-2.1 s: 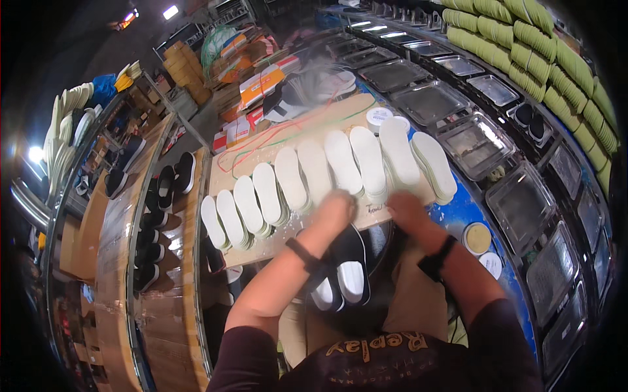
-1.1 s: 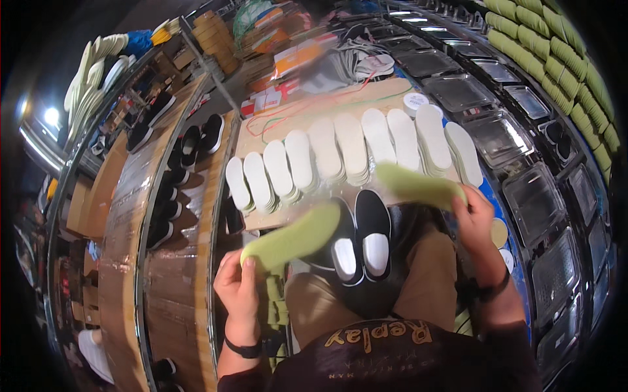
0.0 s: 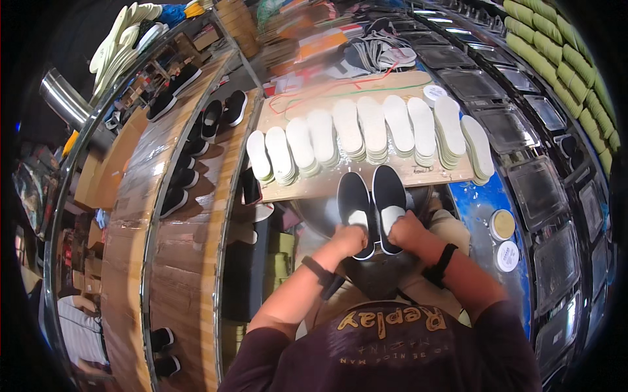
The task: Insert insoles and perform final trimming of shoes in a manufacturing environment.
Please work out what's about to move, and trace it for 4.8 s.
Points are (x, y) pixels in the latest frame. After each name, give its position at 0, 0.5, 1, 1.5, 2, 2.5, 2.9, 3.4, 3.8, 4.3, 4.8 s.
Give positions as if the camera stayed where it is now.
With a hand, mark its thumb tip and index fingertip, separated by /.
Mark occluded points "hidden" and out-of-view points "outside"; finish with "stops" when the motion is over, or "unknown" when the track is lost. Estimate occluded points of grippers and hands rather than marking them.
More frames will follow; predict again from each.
pair of black slip-on shoes: (373, 208) (370, 213) (185, 231) (168, 232) (180, 197) (173, 206) stops
pair of black slip-on shoes: hidden hidden hidden hidden hidden hidden hidden (552, 373) (553, 365) (487, 227) (374, 218)
left hand: (362, 246)/(362, 244) (389, 263)/(378, 251) (209, 233)/(199, 235) (170, 248)/(159, 250) (184, 207)/(172, 205) (212, 217)/(199, 214) (222, 235)/(211, 229) (285, 216)/(280, 213) (268, 233)/(264, 233) (354, 251)/(356, 250) (349, 239)/(347, 239)
right hand: (392, 238)/(397, 237) (418, 230)/(417, 228) (453, 243)/(454, 244) (451, 235)/(455, 237) (451, 236)/(455, 237) (452, 241)/(455, 241) (459, 253)/(461, 250) (547, 368)/(552, 363) (541, 375)/(546, 376) (497, 275)/(509, 266) (397, 264)/(396, 258)

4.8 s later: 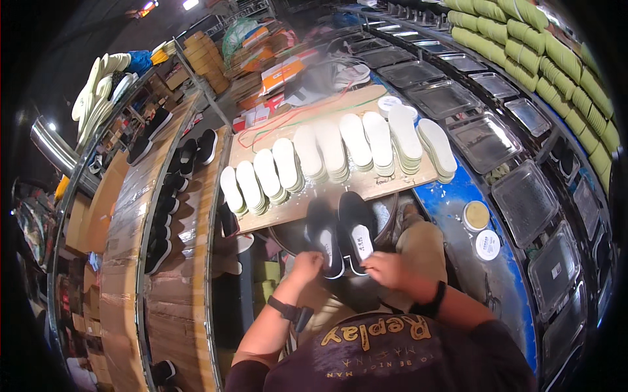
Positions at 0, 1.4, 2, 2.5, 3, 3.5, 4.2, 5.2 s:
pair of black slip-on shoes: (341, 233) (301, 263) (274, 257) (295, 243) (312, 233) (156, 301) (160, 349) (160, 349)
black scissors: hidden (378, 268) (365, 277) (367, 270) (395, 270) (386, 271) (397, 260) hidden
left hand: (322, 257)/(320, 258) (292, 279)/(290, 272) (284, 258)/(292, 250) (299, 243)/(306, 241) (343, 277)/(333, 268) (185, 310)/(178, 314) (234, 284)/(230, 280) (315, 269)/(313, 253)
right hand: (368, 273)/(366, 267) (374, 283)/(394, 270) (369, 290)/(385, 280) (371, 285)/(387, 276) (393, 284)/(402, 274) (396, 281)/(398, 269) (406, 268)/(408, 257) (552, 370)/(557, 367)

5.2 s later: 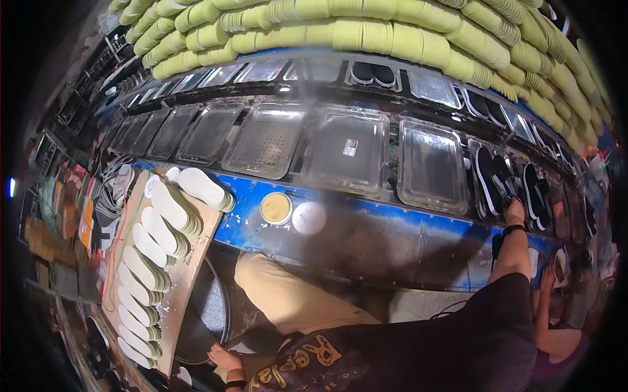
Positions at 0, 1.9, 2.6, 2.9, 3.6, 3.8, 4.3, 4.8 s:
pair of black slip-on shoes: (495, 182) (188, 362) (204, 379) (170, 387) (178, 367) (178, 352) (182, 369) outside
black scissors: hidden (220, 328) (227, 334) (241, 342) (248, 337) (247, 320) (254, 312) (249, 320)
left hand: (231, 352)/(217, 344) (210, 360)/(207, 355) (224, 381)/(218, 376) (191, 368)/(189, 359) (197, 354)/(201, 348) (202, 348)/(198, 347) (234, 362)/(224, 366) outside
right hand: (508, 207)/(510, 199) (228, 338)/(229, 319) (239, 345)/(242, 325) (251, 353)/(253, 332) (253, 347)/(255, 327) (258, 333)/(262, 314) (265, 323)/(261, 307) (261, 327)/(255, 312)

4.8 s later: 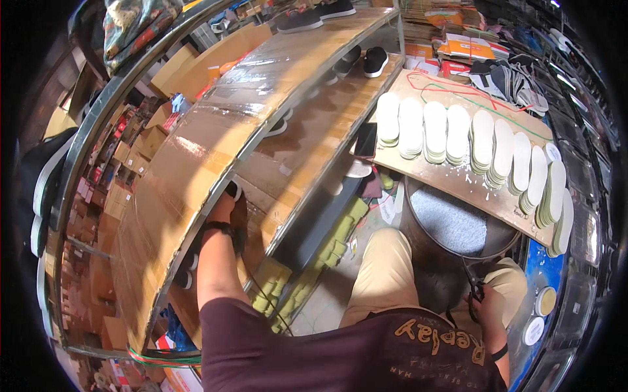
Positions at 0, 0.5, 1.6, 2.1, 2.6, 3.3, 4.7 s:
pair of black slip-on shoes: hidden hidden hidden hidden (479, 232) (462, 235) (437, 226)
black scissors: (474, 286) (503, 299) hidden hidden (463, 266) (502, 278) (460, 281)
left hand: (233, 191)/(221, 182) (410, 234)/(417, 224) (414, 240)/(423, 227) (426, 252)/(431, 240) (447, 252)/(447, 246) (454, 235)/(447, 238) (446, 221)/(460, 223)
right hand: (467, 299)/(481, 293) (499, 311)/(507, 306) unknown

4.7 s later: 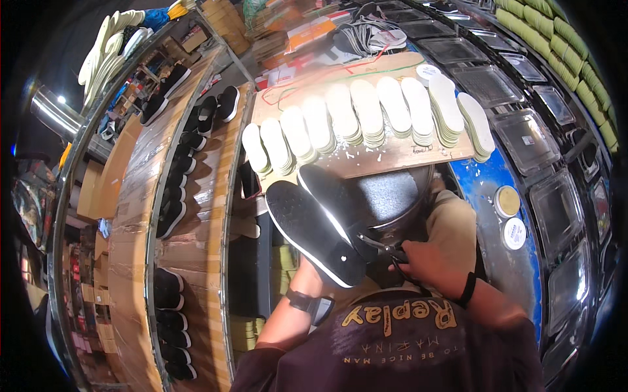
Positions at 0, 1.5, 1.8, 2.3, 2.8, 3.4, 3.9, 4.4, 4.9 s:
pair of black slip-on shoes: (319, 225) (196, 258) hidden hidden hidden hidden hidden hidden hidden
black scissors: (387, 250) (421, 244) (411, 244) (422, 237) (477, 244) (534, 298) (528, 293) stops
left hand: (324, 215)/(340, 208) (227, 274)/(217, 280) (168, 305)/(161, 306) (226, 252)/(222, 247) (357, 233)/(358, 231) (347, 238)/(347, 222) (351, 241)/(348, 224) stops
right hand: (391, 269)/(407, 255) (422, 258)/(429, 247) (415, 256)/(422, 244) (424, 253)/(432, 239) (478, 258)/(485, 249) (529, 302)/(531, 305) (523, 304)/(528, 306) stops

